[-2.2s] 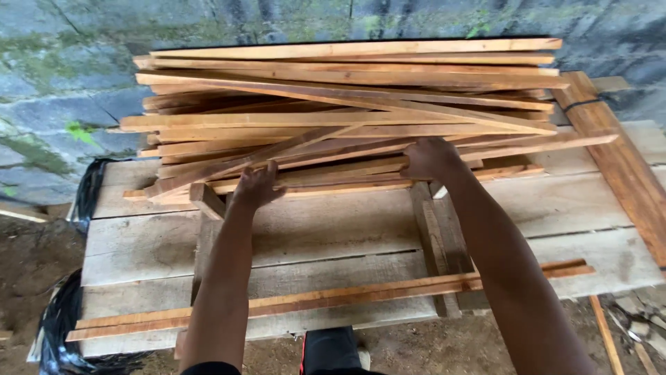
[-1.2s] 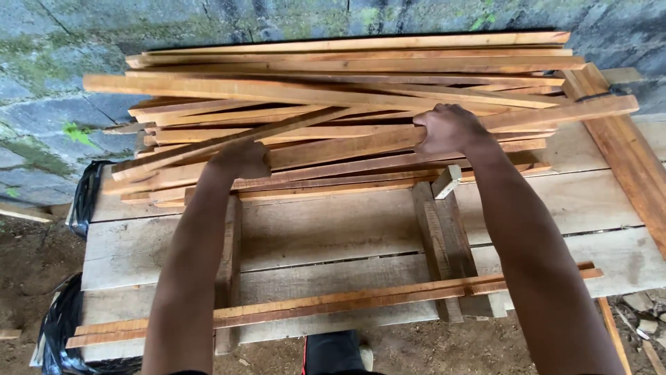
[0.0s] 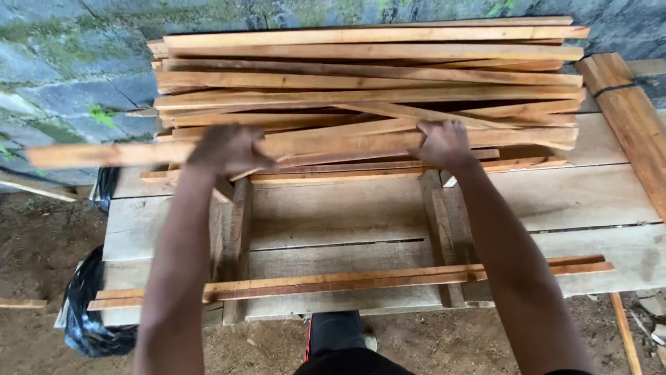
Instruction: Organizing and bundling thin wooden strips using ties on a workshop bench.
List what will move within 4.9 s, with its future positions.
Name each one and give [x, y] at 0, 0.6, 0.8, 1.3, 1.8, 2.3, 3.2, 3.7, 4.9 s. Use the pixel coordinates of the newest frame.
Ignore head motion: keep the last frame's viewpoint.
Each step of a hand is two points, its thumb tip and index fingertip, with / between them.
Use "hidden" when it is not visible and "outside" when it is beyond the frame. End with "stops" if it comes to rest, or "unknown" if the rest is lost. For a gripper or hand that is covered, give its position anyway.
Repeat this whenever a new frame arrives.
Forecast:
thin wooden strip: [307, 148] [311, 187] [309, 187] [337, 198] [338, 193] [336, 196] [338, 198] [341, 199] [340, 204]
left hand: [275, 167]/[263, 141] [281, 198]/[266, 182] [280, 195]/[268, 183] [273, 209]/[273, 200] [288, 205]/[281, 187] [284, 193]/[282, 186] [289, 206]/[284, 198] [281, 206]/[282, 195] [280, 216]/[281, 209]
right hand: [410, 150]/[419, 134] [399, 193]/[400, 186] [401, 192]/[400, 187] [391, 195]/[397, 185] [376, 185]/[390, 176] [381, 186]/[384, 178] [382, 199]/[387, 189] [390, 198]/[391, 185] [388, 204]/[390, 198]

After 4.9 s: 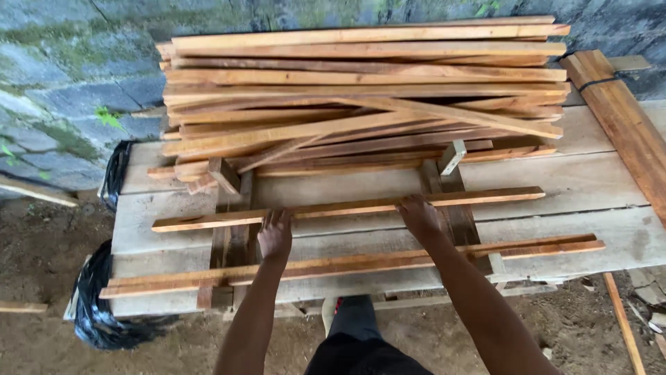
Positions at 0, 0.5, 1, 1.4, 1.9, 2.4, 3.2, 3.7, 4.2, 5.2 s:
thin wooden strip: [349, 208] [346, 216] [348, 223] [352, 228] [351, 234] [352, 240] [355, 249] [345, 248] [355, 251] [355, 251]
thin wooden strip: [366, 91] [366, 91] [366, 91] [366, 91] [366, 91] [366, 91] [366, 91] [366, 91] [366, 91] [355, 78]
left hand: [291, 221]/[291, 215] [290, 236]/[287, 219] [289, 235]/[288, 226] [290, 237]/[288, 232] [296, 241]/[290, 233] [295, 241]/[292, 240] [300, 245]/[290, 259] [293, 247]/[285, 258] [300, 238]/[294, 250] [302, 109]/[295, 92]
right hand: [396, 208]/[397, 203] [396, 215]/[397, 209] [406, 224]/[406, 216] [409, 225]/[409, 218] [405, 233]/[408, 222] [404, 234]/[408, 234] [401, 236]/[412, 252] [398, 234]/[406, 238] [408, 224]/[419, 241] [418, 115]/[416, 97]

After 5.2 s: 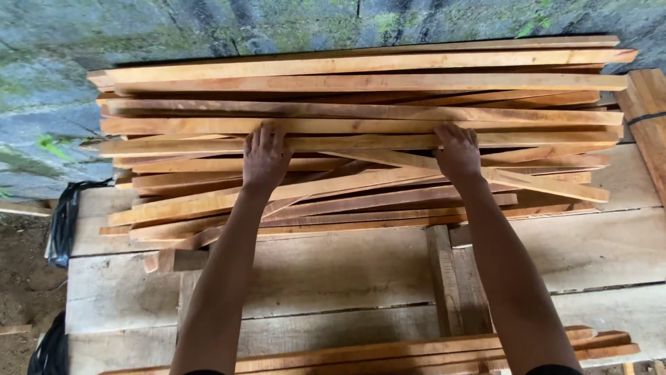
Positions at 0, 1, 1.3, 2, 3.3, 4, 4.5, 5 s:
thin wooden strip: [360, 143] [352, 243] [353, 268] [347, 253] [350, 258] [350, 258] [356, 258] [350, 280]
left hand: [292, 149]/[282, 130] [265, 244]/[256, 237] [280, 281]/[262, 263] [286, 263]/[274, 249] [280, 246]/[277, 235] [278, 249]/[276, 235] [286, 254]/[277, 241] [272, 287]/[272, 265]
right hand: [438, 152]/[437, 130] [452, 225]/[452, 219] [434, 257]/[430, 246] [400, 252]/[411, 240] [409, 237]/[410, 230] [408, 238]/[409, 229] [404, 250]/[410, 232] [417, 280]/[422, 250]

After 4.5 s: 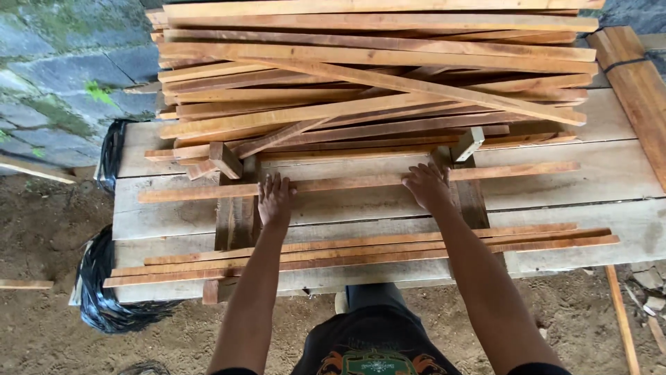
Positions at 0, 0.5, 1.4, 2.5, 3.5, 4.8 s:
thin wooden strip: [360, 181] [356, 191] [357, 201] [364, 209] [362, 231] [369, 229]
left hand: [296, 190]/[287, 178] [285, 212]/[285, 190] [292, 208]/[288, 197] [298, 215]/[293, 209] [298, 219]/[290, 235] [296, 149]/[291, 148]
right hand: [402, 181]/[407, 167] [413, 206]/[418, 177] [413, 201]/[422, 190] [407, 207]/[419, 199] [417, 207]/[423, 222] [421, 137]/[423, 133]

